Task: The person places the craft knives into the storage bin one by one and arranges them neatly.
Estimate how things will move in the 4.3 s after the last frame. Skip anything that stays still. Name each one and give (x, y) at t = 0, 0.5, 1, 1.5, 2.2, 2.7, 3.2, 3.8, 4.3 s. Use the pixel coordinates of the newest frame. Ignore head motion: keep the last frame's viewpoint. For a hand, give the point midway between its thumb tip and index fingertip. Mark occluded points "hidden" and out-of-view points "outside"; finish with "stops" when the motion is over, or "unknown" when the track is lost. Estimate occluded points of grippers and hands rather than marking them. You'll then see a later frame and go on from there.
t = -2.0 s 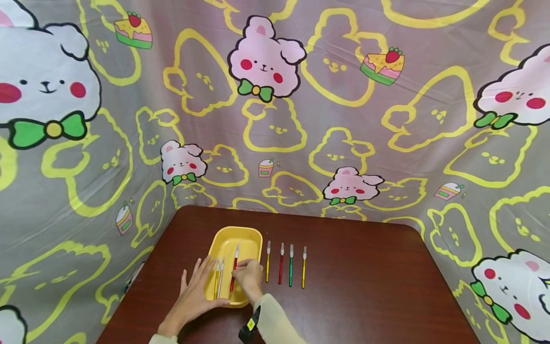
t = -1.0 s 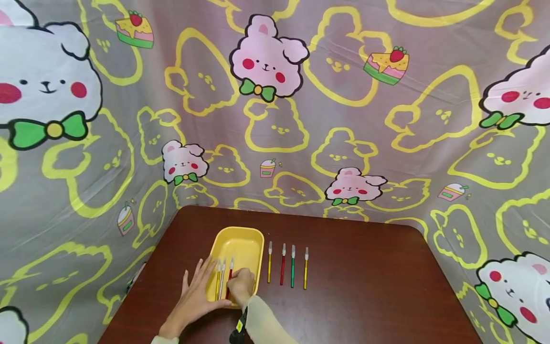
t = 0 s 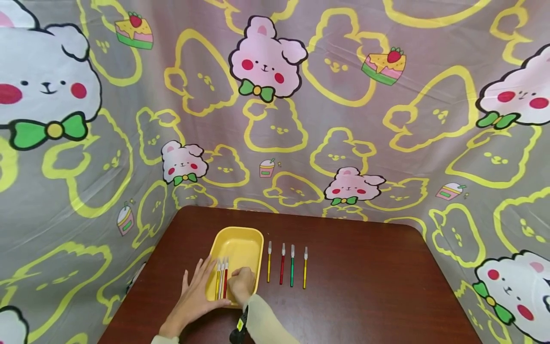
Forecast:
right hand: (230, 281) (231, 269) (236, 262) (251, 258) (269, 257) (282, 261) (296, 263) (305, 266) (305, 269)

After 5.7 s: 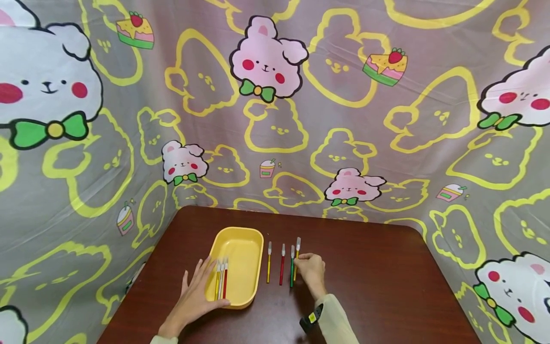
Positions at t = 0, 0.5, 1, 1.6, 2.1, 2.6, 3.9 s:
yellow craft knife: (297, 259) (287, 258) (275, 258) (260, 261) (249, 264) (241, 269) (230, 279)
right hand: (296, 261) (287, 260) (275, 260) (260, 263) (250, 265) (241, 270) (230, 283)

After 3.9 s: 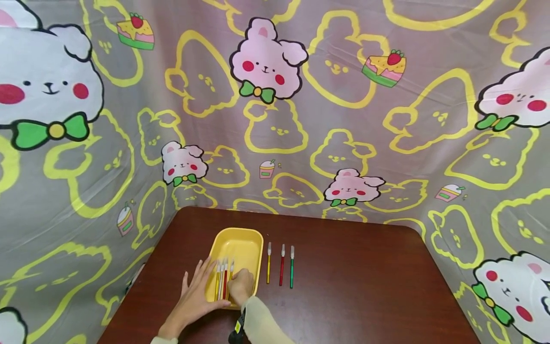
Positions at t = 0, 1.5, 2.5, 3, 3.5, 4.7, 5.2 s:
right hand: (230, 284) (230, 273) (242, 263) (265, 258) (279, 258) (292, 268) (292, 269)

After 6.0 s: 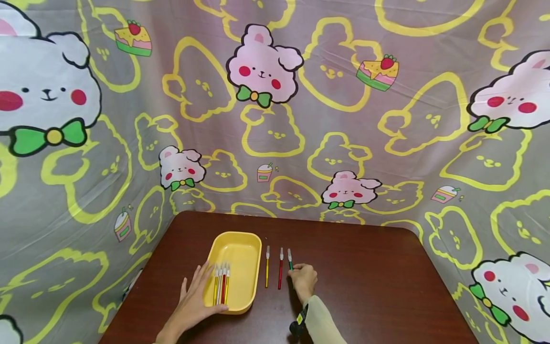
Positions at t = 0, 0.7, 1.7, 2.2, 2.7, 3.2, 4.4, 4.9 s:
green craft knife: (291, 269) (290, 268) (270, 261) (259, 262) (249, 265) (243, 268) (232, 278) (230, 282)
right hand: (290, 272) (290, 269) (270, 264) (259, 266) (250, 268) (243, 271) (231, 279) (230, 286)

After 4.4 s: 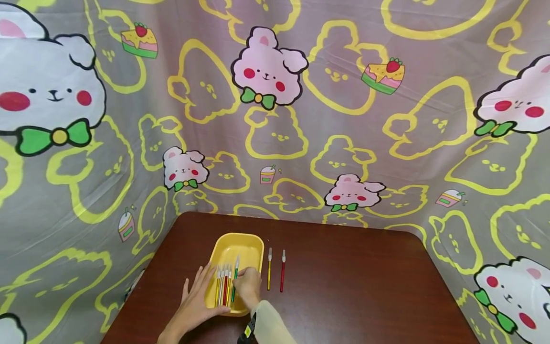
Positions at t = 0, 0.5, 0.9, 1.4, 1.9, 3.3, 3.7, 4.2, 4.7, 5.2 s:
right hand: (234, 281) (233, 288) (232, 289) (232, 289) (232, 291) (243, 270) (255, 262) (267, 262) (276, 264) (282, 268)

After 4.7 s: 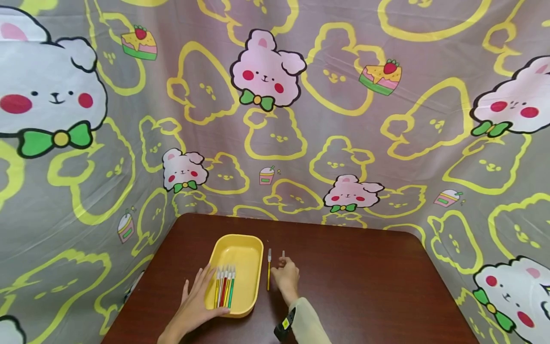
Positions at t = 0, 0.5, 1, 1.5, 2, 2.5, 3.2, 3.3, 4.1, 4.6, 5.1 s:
red craft knife: (283, 255) (283, 255) (283, 271) (282, 271) (284, 270) (280, 270) (269, 266) (268, 266) (251, 271) (245, 274) (236, 282)
right hand: (275, 265) (281, 268) (281, 271) (283, 272) (281, 271) (279, 270) (269, 265) (268, 264) (254, 267) (245, 270) (237, 279)

